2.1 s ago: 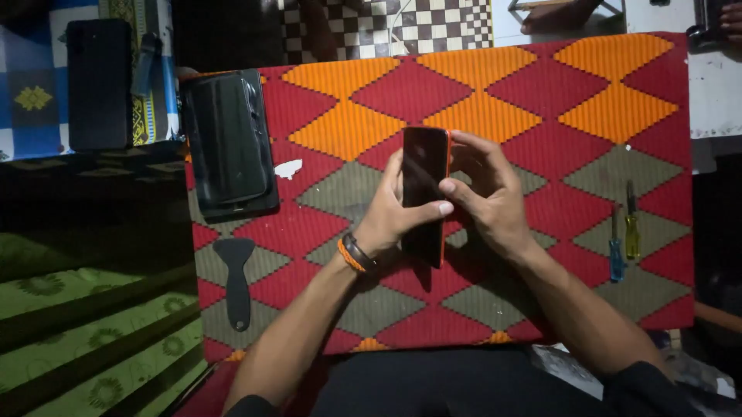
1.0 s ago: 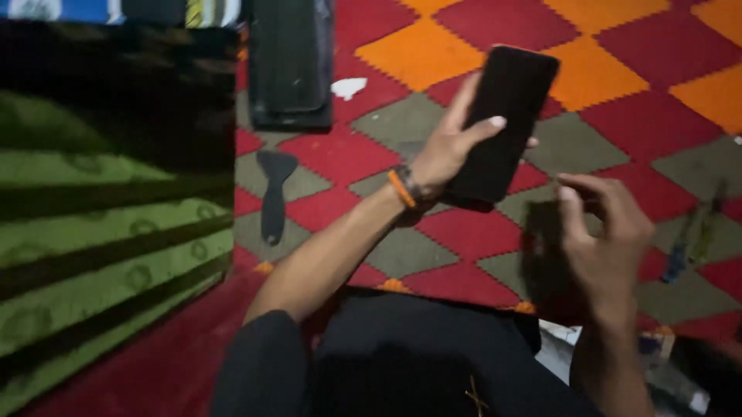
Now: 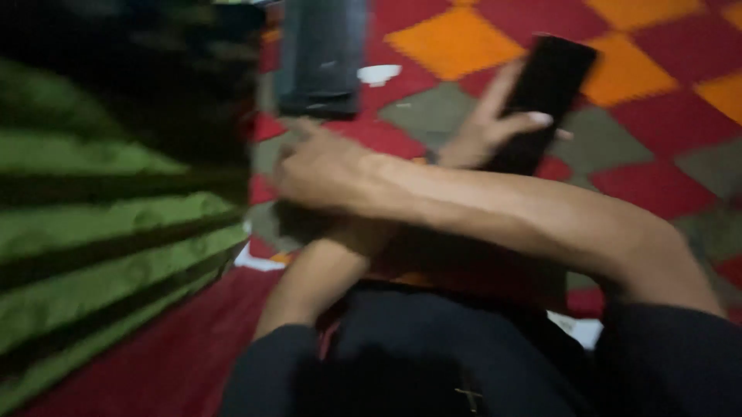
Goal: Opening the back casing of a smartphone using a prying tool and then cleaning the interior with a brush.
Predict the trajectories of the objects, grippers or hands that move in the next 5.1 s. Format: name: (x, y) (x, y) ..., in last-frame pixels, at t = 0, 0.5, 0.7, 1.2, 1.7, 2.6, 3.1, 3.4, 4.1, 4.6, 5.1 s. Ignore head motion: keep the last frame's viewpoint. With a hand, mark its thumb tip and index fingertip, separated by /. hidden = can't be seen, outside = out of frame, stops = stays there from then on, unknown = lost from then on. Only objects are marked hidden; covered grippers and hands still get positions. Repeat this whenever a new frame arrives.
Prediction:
orange-backed smartphone: (543, 107) (548, 103) (561, 108) (543, 115) (579, 116) (585, 119) (571, 175) (604, 137) (560, 137) (560, 145) (559, 145)
black plastic prying tool: (556, 113) outside outside (668, 138) (642, 143) (638, 138) (528, 215) (691, 166) (634, 130) (642, 132) (642, 136)
left hand: (546, 120)/(539, 59) (556, 110)/(553, 53) (569, 120)/(561, 61) (543, 135)/(551, 73) (560, 147)/(597, 79) (555, 150)/(596, 88) (504, 206)/(521, 207) (577, 161)/(616, 103) (584, 171)/(574, 85) (554, 181)/(574, 97) (545, 179)/(562, 96)
right hand: (292, 175)/(301, 184) (730, 68)/outside outside (646, 156)/(684, 124) (624, 152)/(651, 122) (614, 144)/(637, 118) (546, 218)/(523, 197) (658, 174)/(674, 142) (596, 131)/(571, 121) (603, 136)/(575, 117) (605, 138)/(567, 109)

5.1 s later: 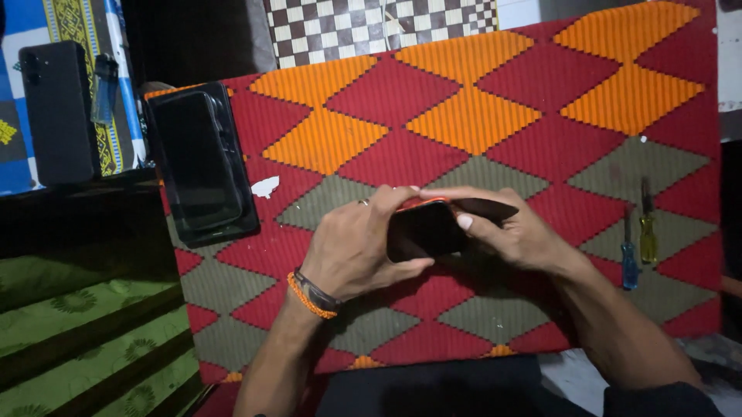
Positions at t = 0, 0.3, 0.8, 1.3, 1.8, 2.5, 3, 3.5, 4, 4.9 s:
orange-backed smartphone: (425, 231) (436, 209) (408, 183) (355, 199) (351, 196) (354, 203) (349, 203) (351, 205) (339, 199) (341, 198)
black plastic prying tool: (487, 211) (497, 198) (526, 211) (463, 248) (448, 236) (452, 229) (444, 232) (434, 232) (456, 228) (450, 237)
left hand: (433, 258)/(409, 190) (436, 242)/(416, 173) (347, 188)/(322, 156) (347, 187)/(276, 166) (366, 189)/(277, 174) (350, 182)/(284, 170) (346, 182)/(281, 169) (350, 190)/(286, 177) (324, 181)/(267, 175) (324, 188)/(270, 182)
right hand: (456, 221)/(424, 194) (467, 202)/(453, 184) (494, 197)/(483, 193) (427, 243)/(433, 217) (431, 230)/(430, 208) (429, 216)/(429, 208) (432, 234)/(427, 211) (434, 233)/(426, 214) (445, 221)/(435, 205) (433, 237)/(435, 216)

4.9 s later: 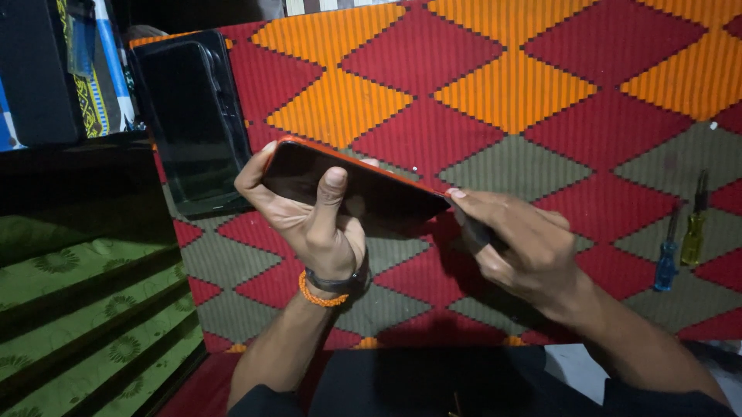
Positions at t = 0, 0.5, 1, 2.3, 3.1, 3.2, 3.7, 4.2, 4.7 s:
orange-backed smartphone: (357, 183) (365, 190) (371, 190) (362, 186) (388, 173) (392, 166) (352, 186) (346, 187) (339, 193)
black plastic prying tool: (478, 229) (459, 233) (485, 223) (455, 226) (505, 191) (513, 184) (498, 205) (450, 254) (428, 269)
left hand: (338, 170)/(275, 160) (357, 175)/(295, 162) (365, 177)/(297, 160) (355, 166)/(297, 152) (344, 156)/(305, 130) (363, 163)/(292, 114) (322, 160)/(377, 151) (344, 160)/(369, 165) (337, 168)/(351, 173)
right hand: (457, 228)/(462, 204) (463, 231)/(454, 204) (456, 211)/(459, 194) (460, 227)/(446, 204) (469, 196)/(458, 175) (479, 194)/(463, 169) (475, 205)/(482, 188) (437, 242)/(430, 239) (434, 255)/(409, 252)

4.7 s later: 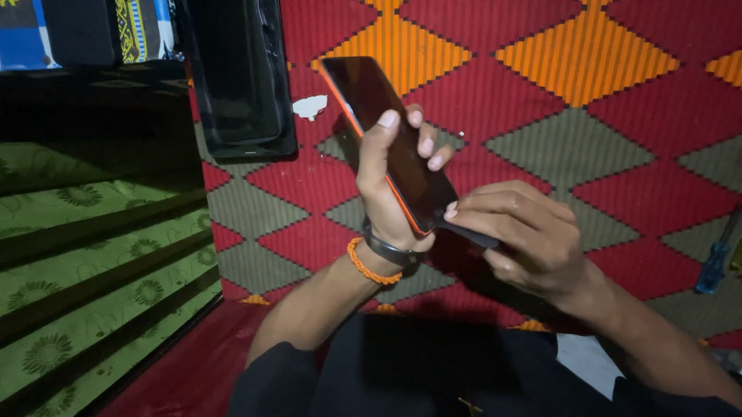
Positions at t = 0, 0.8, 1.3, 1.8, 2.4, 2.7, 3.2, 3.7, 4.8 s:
orange-backed smartphone: (388, 145) (395, 148) (393, 136) (398, 140) (399, 139) (407, 146) (405, 146) (403, 146) (385, 148)
black plastic prying tool: (473, 235) (474, 248) (502, 231) (480, 227) (476, 232) (474, 244) (489, 238) (477, 238) (489, 250)
left hand: (390, 117)/(403, 125) (413, 138)/(407, 110) (405, 112)/(401, 107) (410, 115)/(420, 125) (411, 118)/(372, 76) (423, 124)/(372, 78) (415, 122)/(380, 92) (415, 124)/(374, 81) (400, 138)/(388, 110)
right hand: (481, 221)/(453, 216) (462, 231)/(454, 228) (479, 254)/(493, 186) (475, 232)/(482, 218) (481, 229)/(484, 224) (472, 239)/(467, 232) (490, 229)/(495, 228) (481, 232)/(484, 228) (471, 244)/(485, 244)

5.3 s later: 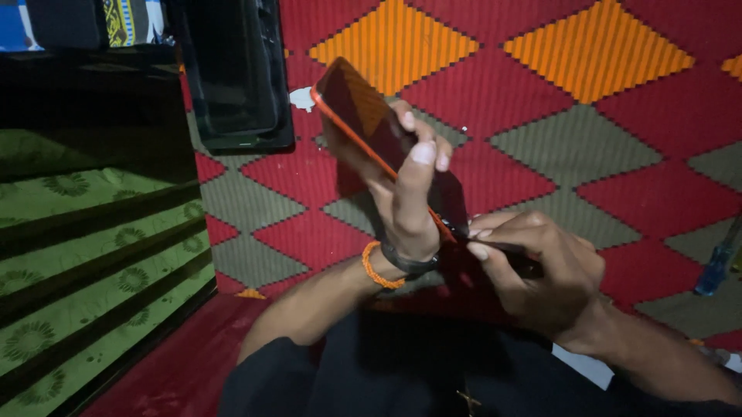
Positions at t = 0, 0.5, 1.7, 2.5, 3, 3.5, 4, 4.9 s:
orange-backed smartphone: (388, 145) (428, 129) (453, 154) (450, 162) (446, 163) (447, 161) (453, 158) (459, 148)
black plastic prying tool: (510, 253) (521, 223) (543, 225) (547, 241) (547, 240) (542, 241) (551, 234) (546, 236)
left hand: (424, 146)/(348, 96) (461, 159)/(361, 44) (491, 220)/(415, 87) (484, 222)/(407, 91) (473, 212)/(394, 83) (462, 192)/(394, 69) (494, 217)/(412, 105) (488, 220)/(429, 87)
right hand: (473, 238)/(488, 241) (493, 220)/(510, 222) (519, 228)/(538, 230) (527, 234)/(546, 234) (534, 235)/(549, 237) (526, 237)/(548, 235) (531, 225)/(551, 231) (527, 226)/(542, 230)

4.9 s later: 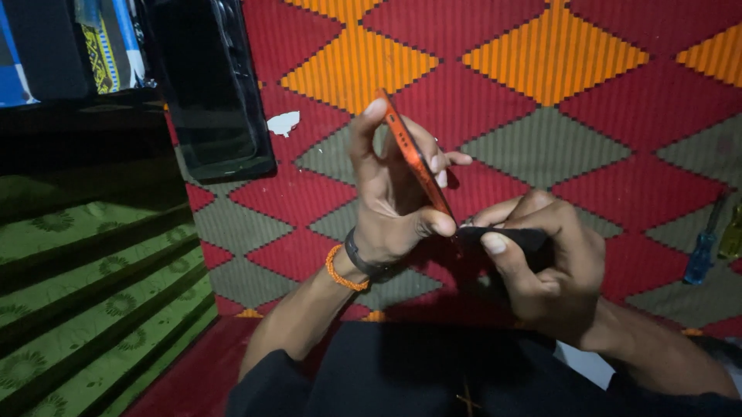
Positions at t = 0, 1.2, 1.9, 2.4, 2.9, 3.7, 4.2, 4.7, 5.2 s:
orange-backed smartphone: (415, 166) (436, 186) (441, 180) (440, 182) (440, 181) (443, 188) stops
black plastic prying tool: (510, 241) (497, 209) (512, 198) (506, 204) (515, 204) (510, 207) (512, 213) (515, 216) (520, 213)
left hand: (451, 231)/(380, 112) (466, 177)/(411, 78) (467, 185)/(415, 71) (468, 186)/(412, 73) (463, 184)/(417, 86) (466, 190)/(418, 88) stops
right hand: (491, 233)/(507, 235) (475, 204)/(487, 204) (476, 200)/(493, 197) (475, 204)/(489, 204) (486, 196)/(491, 198) (479, 200)/(487, 207) (485, 208)/(503, 212) (489, 209)/(505, 215) (491, 207)/(506, 215)

